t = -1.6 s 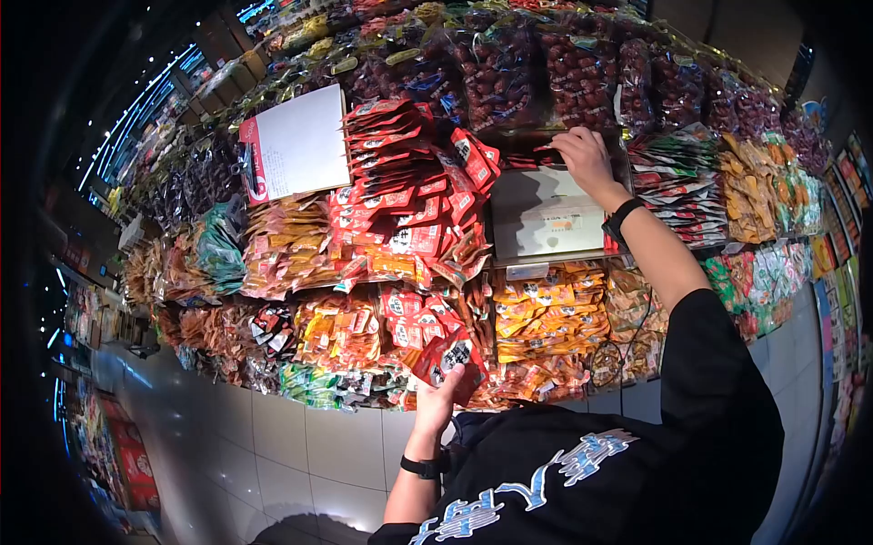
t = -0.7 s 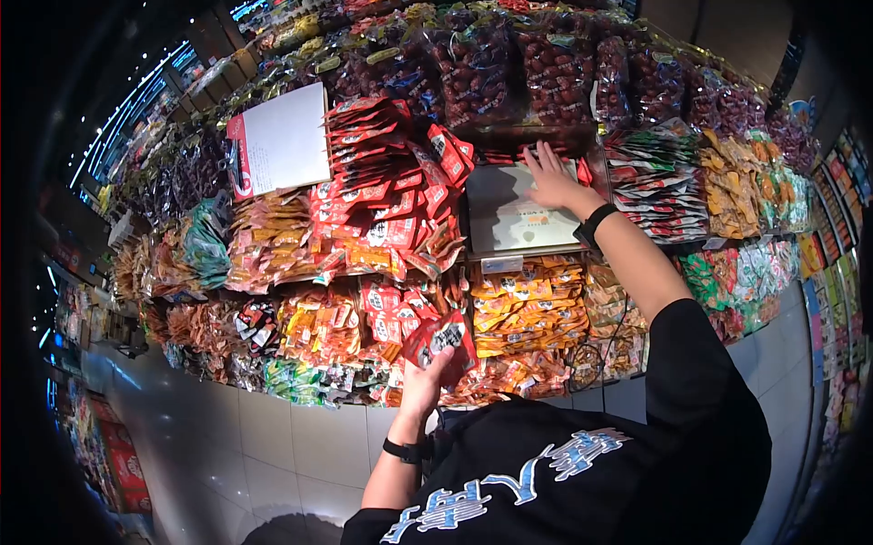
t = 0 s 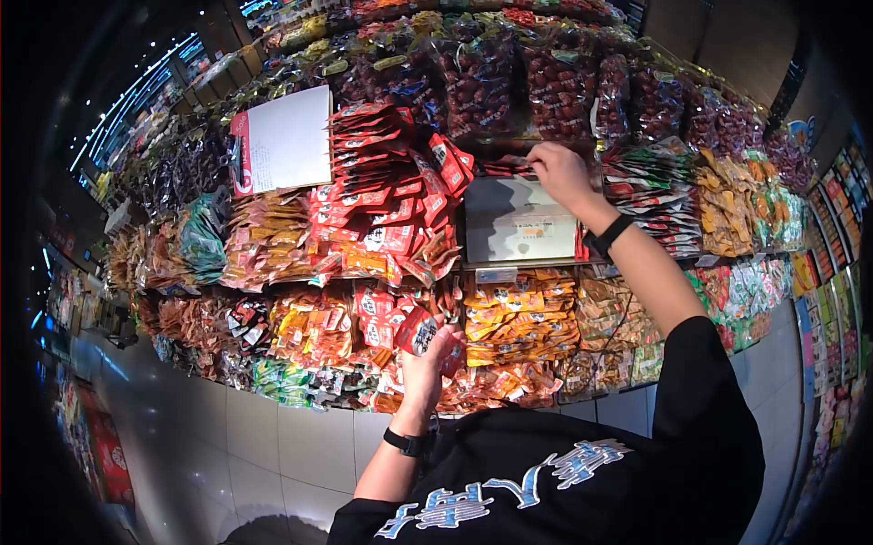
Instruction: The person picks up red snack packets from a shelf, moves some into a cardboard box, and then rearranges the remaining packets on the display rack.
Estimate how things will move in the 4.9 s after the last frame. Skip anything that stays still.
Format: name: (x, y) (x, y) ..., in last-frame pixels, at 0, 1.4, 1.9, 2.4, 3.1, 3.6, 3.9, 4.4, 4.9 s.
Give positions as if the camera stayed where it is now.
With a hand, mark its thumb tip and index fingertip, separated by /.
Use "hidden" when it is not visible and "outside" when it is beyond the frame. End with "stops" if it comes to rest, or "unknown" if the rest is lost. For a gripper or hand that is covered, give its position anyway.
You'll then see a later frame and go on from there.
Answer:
red snack packet: (428, 338) (422, 337) (399, 353) (445, 328) (548, 164) (540, 169) (542, 169) hidden hidden
left hand: (445, 330)/(439, 317) (429, 328)/(438, 322) (405, 348)/(411, 337) (425, 320)/(443, 310) (414, 354)/(419, 356) (410, 353)/(417, 355) (425, 350)/(431, 352) (402, 380)/(409, 382) (317, 391)/(326, 395)
right hand: (536, 161)/(533, 158) (543, 160)/(537, 155) (529, 167)/(519, 164) (455, 329)/(454, 309) (557, 170)/(554, 168) (553, 173)/(551, 172) (553, 182)/(545, 173) (459, 282)/(452, 283) (385, 332)/(400, 317)

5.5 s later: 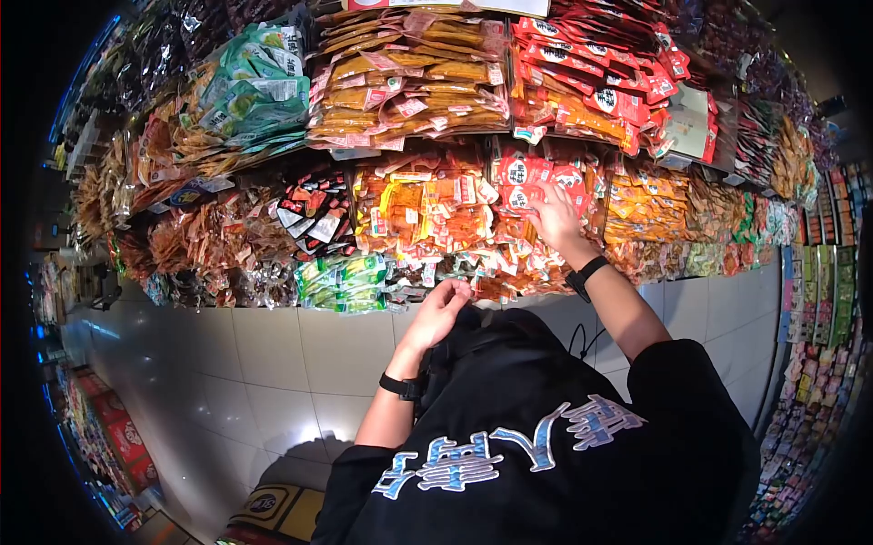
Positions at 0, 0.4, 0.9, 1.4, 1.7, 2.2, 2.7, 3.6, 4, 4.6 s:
red snack packet: (567, 183) (566, 188) (563, 191) (624, 215) (637, 222) (692, 194) (715, 104) (703, 96) (700, 99) hidden
small bunch of red snack packets: (532, 198) (530, 199) (572, 212) (627, 254) (631, 256) (621, 260) (658, 258) (637, 255) (647, 251) (664, 246)
bunch of red snack packets: (522, 172) (522, 172) (531, 191) (579, 219) (598, 216) (600, 207) (631, 211) (610, 209) (622, 209) (647, 205)
left hand: (466, 289)/(470, 290) (481, 287)/(484, 289) (550, 263)/(541, 253) (621, 244)/(615, 224) (625, 246)/(620, 233) (624, 238)/(621, 230) (662, 239)/(655, 228) (638, 240)/(633, 230) (651, 236)/(644, 225) (672, 232)/(663, 228)
right hand: (532, 215)/(533, 203) (537, 223)/(532, 210) (576, 205)/(567, 202) (636, 243)/(639, 208) (650, 242)/(649, 217) (706, 202)/(699, 195) (728, 117)/(730, 113) (707, 107)/(705, 104) (704, 104)/(702, 103) unknown

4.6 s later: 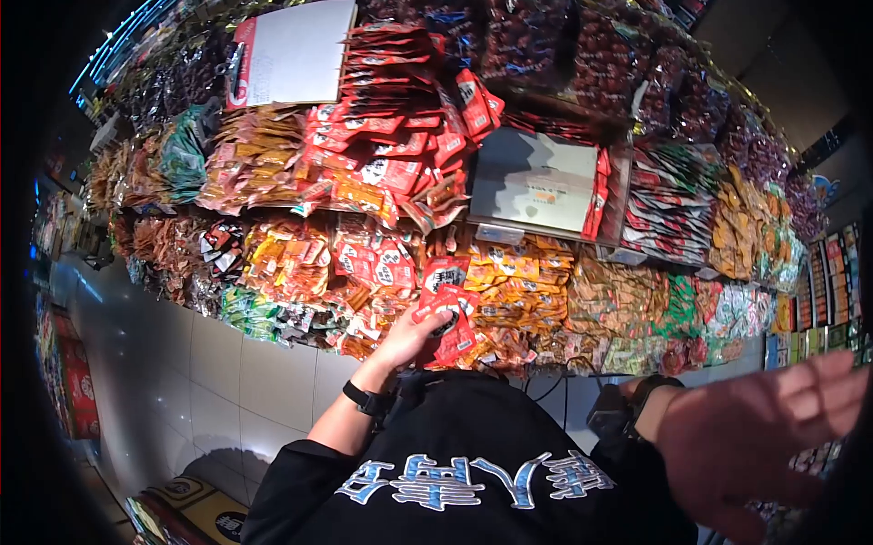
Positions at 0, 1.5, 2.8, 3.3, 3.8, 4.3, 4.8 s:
small bunch of red snack packets: (449, 328) (475, 299) (477, 310) (489, 269) (499, 207) stops
bunch of red snack packets: (445, 282) (438, 263) (434, 269) (424, 272) (403, 280) (414, 280) (456, 288)
left hand: (447, 313)/(451, 308) (459, 299)/(461, 285) (459, 303)/(457, 284) (442, 291)/(451, 283) (415, 296)/(426, 289) (422, 293)/(434, 287) (463, 303)/(472, 294)

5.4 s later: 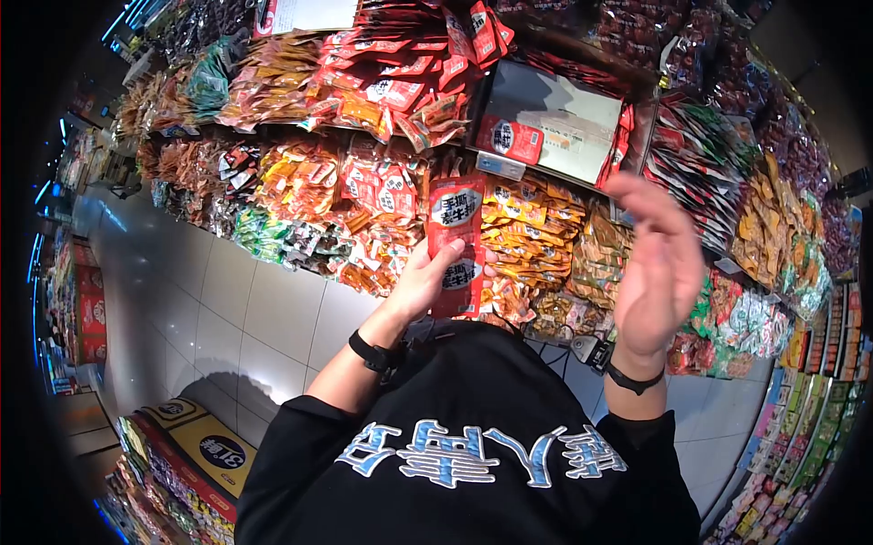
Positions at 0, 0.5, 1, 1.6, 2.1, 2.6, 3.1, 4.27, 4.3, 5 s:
bunch of red snack packets: (456, 229) (451, 237) (420, 185) (477, 158) (505, 134) (495, 137) (489, 137) (517, 144) (517, 144) (495, 142)
left hand: (458, 240)/(477, 232) (458, 249)/(477, 249) (405, 184)/(449, 188) (438, 215)/(439, 222) (422, 227)/(424, 227) (427, 233)/(430, 234) (433, 243)/(434, 242) (517, 180)/(506, 134) (518, 180)/(507, 134) (353, 285)/(357, 277)
right hand: (661, 238)/(627, 196) (573, 497)/(540, 490) (436, 253)/(450, 216) (483, 166)/(500, 140) (512, 135)/(515, 107) (493, 146)/(496, 125) (497, 139)/(500, 124) (534, 126)/(542, 150) (537, 125)/(545, 152) (392, 212)/(399, 201)

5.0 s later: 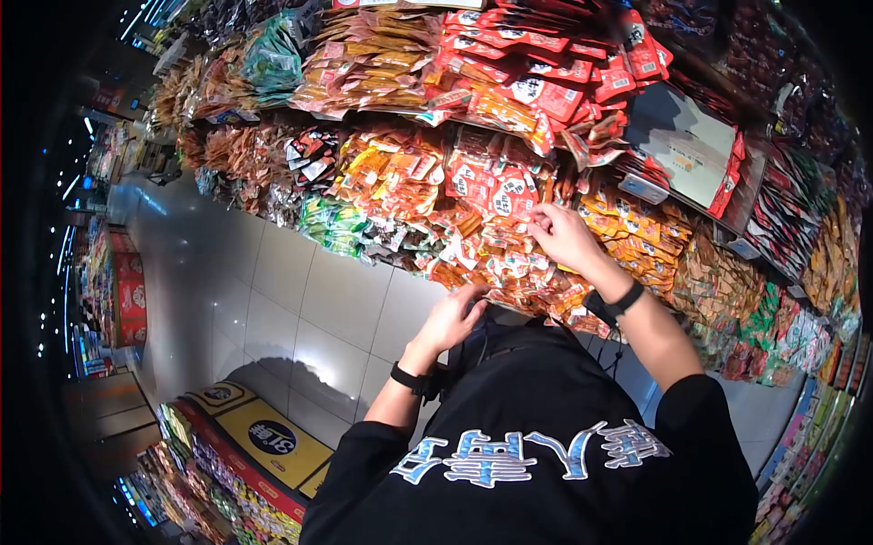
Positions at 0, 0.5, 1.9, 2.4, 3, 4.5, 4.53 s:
small stack of red snack packets: (494, 191) (488, 201) (467, 202) (571, 252) (638, 151) stops
left hand: (483, 303)/(484, 292) (401, 274)/(408, 265) (421, 255)/(422, 233) (554, 246)/(565, 234) (588, 284)/(589, 268) (574, 285)/(574, 279) (571, 286)/(572, 279)
right hand: (531, 226)/(535, 213) (498, 213)/(511, 196) (472, 206)/(481, 184) (568, 269)/(583, 235) (639, 160)/(643, 134) (646, 145)/(646, 128) (646, 144)/(647, 126)

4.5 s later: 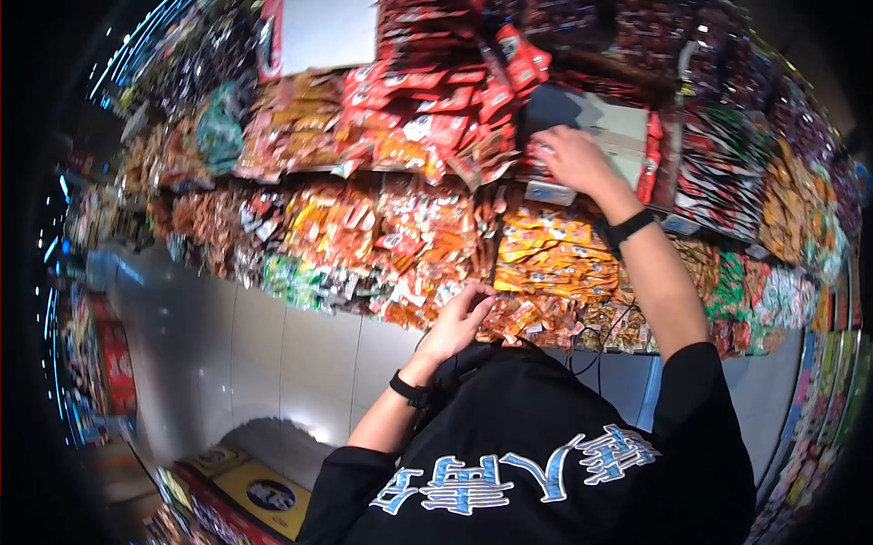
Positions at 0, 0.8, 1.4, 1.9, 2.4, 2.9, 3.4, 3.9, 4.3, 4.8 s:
red snack packet: hidden (390, 239) (376, 262) (468, 272) (546, 133) (542, 146) (539, 144) (553, 152) stops
left hand: (491, 299)/(493, 293) (347, 304)/(352, 303) (353, 247)/(360, 256) (430, 270)/(443, 271) (487, 296)/(496, 285) (471, 307)/(480, 295) (450, 327)/(458, 318) (422, 364)/(429, 353) (379, 423)/(390, 418) (398, 475)/(405, 459)
right hand: (541, 149)/(542, 132) (391, 242)/(393, 234) (374, 250)/(373, 233) (458, 284)/(461, 267) (559, 146)/(547, 142) (543, 137)/(542, 134) (536, 140)/(538, 128) (605, 178)/(609, 158) (420, 437)/(411, 421) (383, 506)/(372, 500)

